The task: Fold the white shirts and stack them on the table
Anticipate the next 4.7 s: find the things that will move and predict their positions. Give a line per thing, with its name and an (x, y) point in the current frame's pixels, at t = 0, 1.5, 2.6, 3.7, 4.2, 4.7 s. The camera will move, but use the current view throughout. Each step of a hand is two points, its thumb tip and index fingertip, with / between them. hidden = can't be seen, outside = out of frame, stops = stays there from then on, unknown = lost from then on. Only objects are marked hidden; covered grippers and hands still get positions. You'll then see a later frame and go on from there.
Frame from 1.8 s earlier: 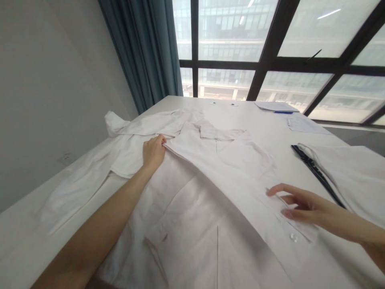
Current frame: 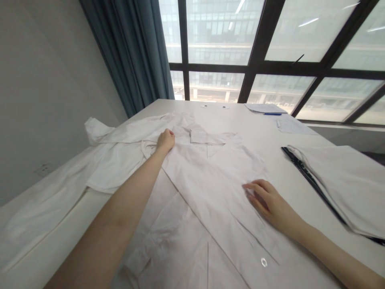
left hand: (173, 135)/(173, 134) (176, 137)/(178, 134) (190, 158)/(190, 148) (187, 163)/(186, 152) (181, 159)/(178, 148) (203, 180)/(205, 165)
right hand: (251, 196)/(243, 189) (254, 196)/(245, 190) (252, 202)/(239, 195) (215, 248)/(197, 227) (215, 237)/(198, 217) (219, 212)/(206, 202)

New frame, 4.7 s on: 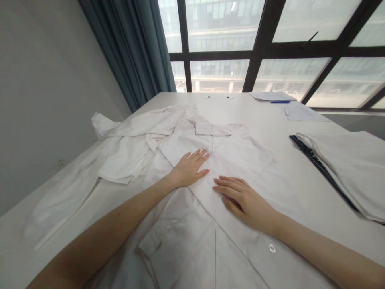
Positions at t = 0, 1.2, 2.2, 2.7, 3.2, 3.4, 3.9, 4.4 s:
left hand: (208, 170)/(210, 155) (208, 170)/(213, 157) (207, 165)/(207, 150) (197, 140)/(187, 131) (193, 135)/(185, 128) (192, 135)/(186, 126) (188, 152)/(187, 141) (188, 151)/(187, 141)
right hand: (225, 200)/(212, 190) (225, 199)/(213, 185) (225, 198)/(213, 185) (225, 198)/(213, 185) (225, 198)/(213, 185) (225, 198)/(213, 185) (224, 197)/(212, 184) (234, 187)/(221, 178)

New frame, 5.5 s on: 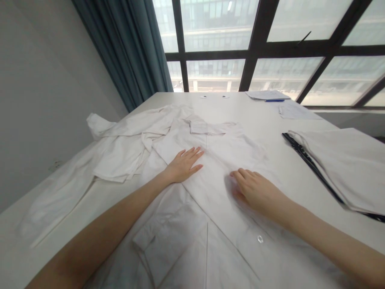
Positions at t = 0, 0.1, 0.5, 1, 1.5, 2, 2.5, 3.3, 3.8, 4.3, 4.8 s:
left hand: (201, 165)/(204, 153) (202, 165)/(204, 153) (202, 165)/(204, 152) (188, 151)/(191, 145) (190, 155)/(191, 146) (191, 156)/(193, 146) (195, 148)/(192, 137) (190, 134)/(185, 128) (173, 131)/(172, 126) (178, 128)/(175, 125) (180, 111)/(180, 112)
right hand: (237, 189)/(230, 183) (246, 193)/(241, 186) (249, 194)/(246, 186) (258, 199)/(259, 196) (243, 181)/(246, 183) (216, 204)/(207, 184) (216, 204)/(206, 184) (217, 204)/(207, 184) (217, 204)/(207, 185) (248, 137)/(245, 133) (239, 122)/(240, 122)

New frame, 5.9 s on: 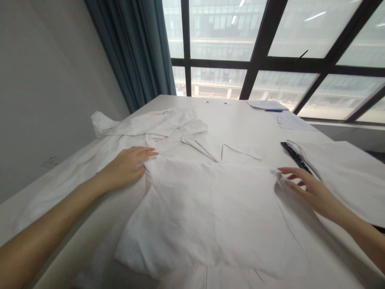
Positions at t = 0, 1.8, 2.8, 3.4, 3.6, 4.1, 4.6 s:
white button-up shirt: (214, 217) (218, 195) (219, 196) (218, 196) (217, 196) (217, 197) (217, 199)
left hand: (144, 167)/(158, 158) (157, 201)/(164, 193) (173, 234)/(169, 231) (168, 229)/(159, 233) (159, 199)/(155, 196) (150, 202)/(151, 197) (150, 195)/(148, 193)

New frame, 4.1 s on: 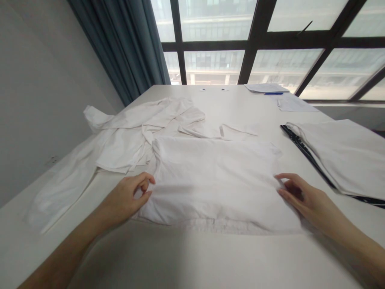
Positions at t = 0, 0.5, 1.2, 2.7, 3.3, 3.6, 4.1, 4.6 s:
white button-up shirt: (217, 181) (217, 184) (219, 200) stops
left hand: (152, 190)/(153, 186) (151, 184)/(149, 182) (143, 190)/(142, 190) (152, 156)/(152, 146) (154, 157)/(155, 144) (158, 147)/(156, 137) (154, 149)/(157, 140) (215, 169)/(217, 154)
right hand: (279, 188)/(277, 180) (287, 186)/(280, 177) (298, 195)/(295, 191) (282, 156)/(282, 150) (279, 156)/(278, 148) (273, 151)/(271, 147) (279, 151)/(274, 147) (224, 164)/(214, 154)

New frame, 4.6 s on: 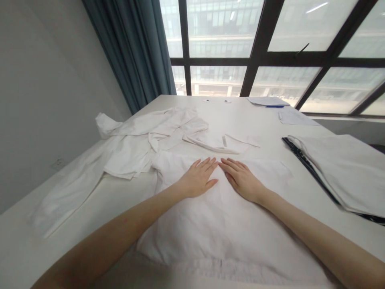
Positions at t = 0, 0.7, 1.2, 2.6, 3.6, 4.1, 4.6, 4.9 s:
left hand: (218, 179)/(220, 164) (203, 180)/(203, 161) (187, 175)/(187, 159) (209, 216)/(219, 207) (193, 252)/(221, 252) (190, 260)/(221, 266) (204, 286)/(227, 249) (204, 288)/(227, 250)
right hand: (227, 174)/(217, 164) (236, 177)/(231, 162) (266, 178)/(263, 164) (239, 214)/(227, 197) (248, 226)/(234, 209) (250, 259)/(229, 241) (252, 253)/(235, 250) (251, 250)/(233, 249)

